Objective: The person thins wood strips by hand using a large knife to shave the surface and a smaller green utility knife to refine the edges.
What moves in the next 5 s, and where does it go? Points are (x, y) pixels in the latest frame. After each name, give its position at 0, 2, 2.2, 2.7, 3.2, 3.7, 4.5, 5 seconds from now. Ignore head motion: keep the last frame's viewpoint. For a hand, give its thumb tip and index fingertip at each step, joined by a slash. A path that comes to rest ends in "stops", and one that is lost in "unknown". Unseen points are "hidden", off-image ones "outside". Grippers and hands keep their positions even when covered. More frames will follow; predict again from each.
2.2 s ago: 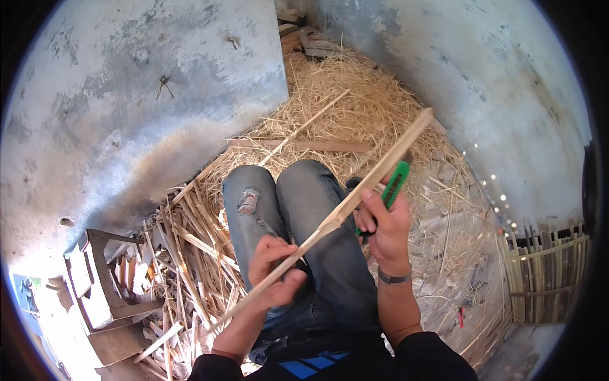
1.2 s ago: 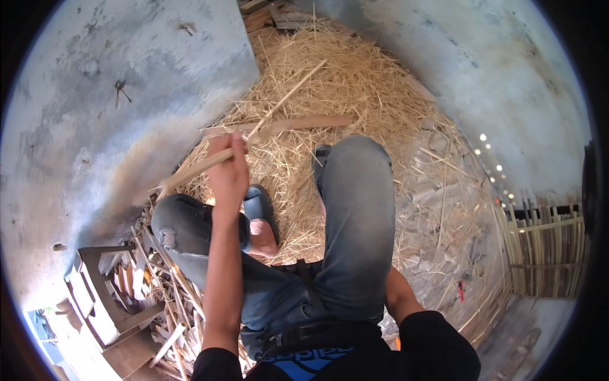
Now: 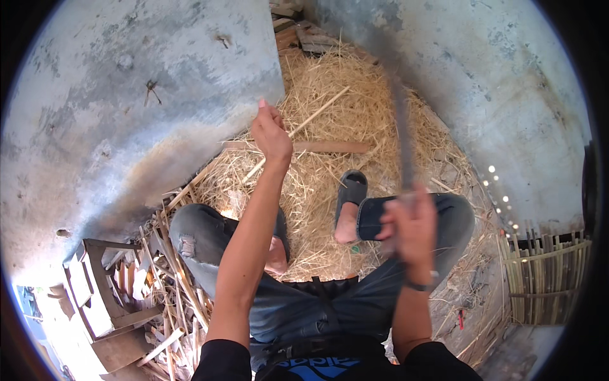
long flat wood strip: hidden (265, 101) (256, 103) (259, 103) (250, 106) (249, 109) (247, 112) (243, 114)
large machete-style knife: (403, 143) (365, 143) (300, 192) (304, 200) (305, 204) (306, 216) (313, 178) (326, 173)
left hand: (256, 101)/(273, 127) (252, 92)/(271, 108) (244, 98)/(261, 112) (247, 96)/(258, 106) (242, 102)/(256, 112) (238, 107)/(251, 117) stops
right hand: (392, 202)/(406, 178) (328, 204)/(340, 182) (306, 218)/(309, 207) (313, 223)/(313, 217) (311, 229)/(312, 227) (315, 231)/(317, 230) (310, 214)/(311, 215) (325, 213)/(319, 217)

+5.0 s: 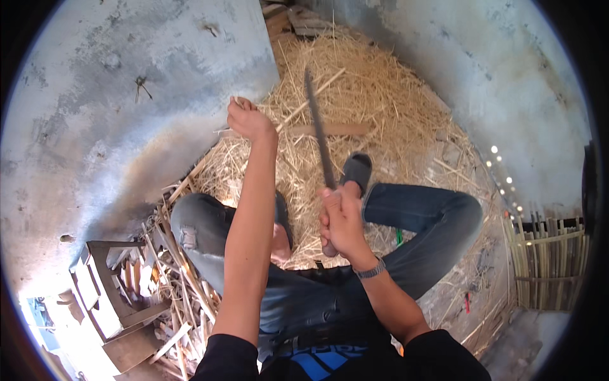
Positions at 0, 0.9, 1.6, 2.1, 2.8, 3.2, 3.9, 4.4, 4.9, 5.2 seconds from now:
long flat wood strip: (235, 100) (279, 142) (293, 152) (286, 142) (282, 145) (273, 148) (278, 144) (265, 144) (261, 147) (257, 148)
large machete-style knife: (324, 155) (303, 193) (314, 186) (365, 130) (387, 115) (308, 188) (351, 116) (318, 193) (310, 153) (321, 197)
left hand: (228, 96)/(242, 105) (254, 88)/(258, 107) (281, 97)/(281, 116) (271, 90)/(271, 109) (266, 94)/(267, 113) (257, 99)/(261, 117) (260, 93)/(264, 110) (236, 100)/(243, 117) (230, 103)/(237, 120) (225, 108)/(233, 123)
right hand: (325, 196)/(319, 201) (311, 217)/(313, 215) (322, 214)/(317, 221) (344, 197)/(340, 192) (360, 180)/(350, 170) (320, 209)/(315, 215) (339, 171)/(329, 165) (335, 209)/(324, 220) (304, 196)/(304, 196) (326, 210)/(326, 219)

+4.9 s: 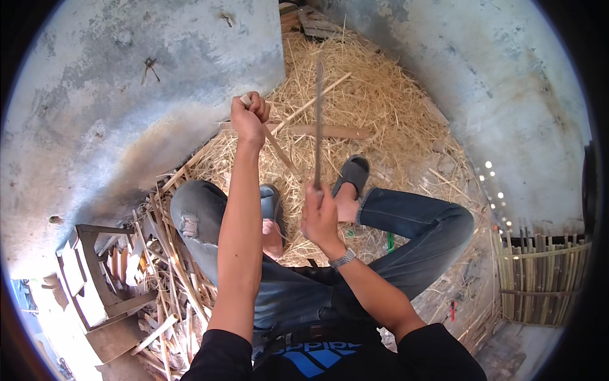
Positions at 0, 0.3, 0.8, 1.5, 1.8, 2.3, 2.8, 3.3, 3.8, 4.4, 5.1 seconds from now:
long flat wood strip: (271, 141) (267, 141) (284, 140) (290, 141) (300, 136) (286, 107) (291, 144) (287, 143) (279, 140) (278, 138) (281, 135)
large machete-style knife: (318, 152) (321, 197) (316, 209) (332, 138) (328, 197) (321, 173) (311, 188) (322, 145) (308, 193) (330, 143) (316, 185)
left hand: (246, 93)/(251, 111) (240, 97)/(246, 114) (260, 95)/(261, 114) (279, 93)/(277, 114) (274, 93)/(274, 114) (268, 50)/(268, 76) (278, 92)/(278, 113) (272, 92)/(274, 113) (265, 91)/(268, 112) (258, 89)/(262, 109) (255, 87)/(260, 108)
right hand: (309, 194)/(308, 193) (325, 210)/(324, 220) (313, 226)/(319, 223) (331, 186)/(324, 189) (320, 214)/(327, 214) (324, 194)/(326, 205) (313, 207)/(316, 218) (323, 170)/(318, 179) (315, 207)/(313, 217) (326, 173)/(318, 179) (311, 203)/(315, 206)

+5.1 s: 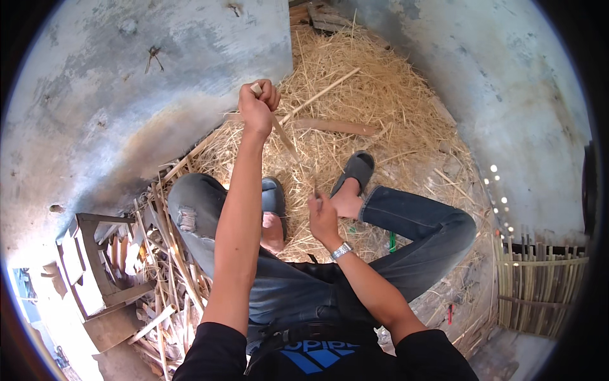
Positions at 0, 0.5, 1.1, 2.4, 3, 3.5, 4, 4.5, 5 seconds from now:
large machete-style knife: (315, 181) (307, 146) (319, 154) (319, 157) (305, 196) (305, 195) (306, 192) (326, 136) (328, 180)
left hand: (253, 80)/(258, 101) (248, 83)/(252, 105) (246, 84)/(251, 103) (260, 84)/(262, 105) (259, 80)/(261, 101) (260, 81)/(261, 102) (262, 84)/(260, 104) (267, 95)/(256, 114) (267, 95)/(257, 115)
right hand: (309, 199)/(314, 202) (300, 187)/(301, 193) (315, 186)/(311, 196) (308, 202)/(306, 205) (305, 211)/(309, 216) (302, 211)/(306, 215) (306, 207)/(309, 209) (323, 171)/(318, 179) (330, 204)/(326, 213)

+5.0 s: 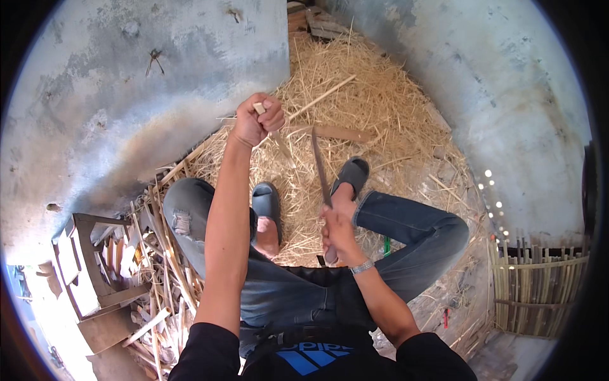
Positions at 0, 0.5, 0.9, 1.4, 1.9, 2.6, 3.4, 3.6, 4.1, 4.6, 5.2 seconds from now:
long flat wood strip: (278, 139) (279, 139) (277, 139) (268, 142) (281, 128) (289, 137) (288, 131) (288, 136) (293, 134) (292, 144) (287, 136)
large machete-style knife: (324, 186) (319, 206) (309, 191) (310, 155) (309, 188) (310, 185) (386, 137) (307, 186) (355, 148) (308, 192) (365, 133)
left hand: (265, 100)/(254, 120) (266, 99)/(256, 118) (266, 97)/(256, 116) (232, 88)/(243, 105) (269, 85)/(267, 102) (285, 85)/(284, 97) (284, 83)/(273, 100) (294, 82)/(283, 95) (297, 85)/(283, 99) (304, 87)/(290, 101) (290, 86)/(278, 101)
right hand: (325, 209)/(321, 218) (319, 213)/(317, 225) (312, 207)/(311, 215) (307, 191)/(306, 198) (307, 215)/(309, 225) (320, 206)/(310, 217) (356, 197)/(333, 214) (318, 204)/(316, 228) (359, 177)/(338, 200) (316, 210)/(309, 234) (356, 184)/(330, 204)

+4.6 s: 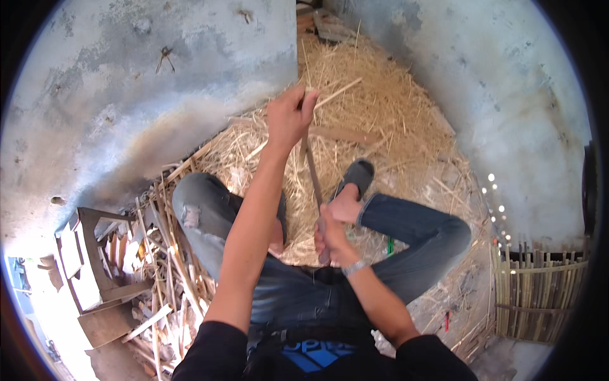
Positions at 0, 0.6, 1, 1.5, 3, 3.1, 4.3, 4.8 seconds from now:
long flat wood strip: (304, 142) (299, 135) (300, 139) (288, 136) (285, 145) (287, 140) (273, 135) (277, 129)
large machete-style knife: (317, 190) (375, 133) (313, 186) (354, 147) (305, 205) (306, 193) (310, 197) (314, 180)
left hand: (317, 87)/(302, 100) (303, 85)/(290, 100) (305, 86)/(292, 103) (278, 84)/(274, 101) (280, 83)/(275, 99) (276, 85)/(271, 102) (257, 79)/(256, 95) (258, 72)/(255, 90)
right hand: (324, 209)/(317, 232) (365, 183)/(339, 202) (322, 205)/(316, 229) (358, 177)/(336, 199) (306, 216)/(311, 234) (310, 208)/(311, 229) (318, 202)/(320, 224) (320, 190)/(320, 212)

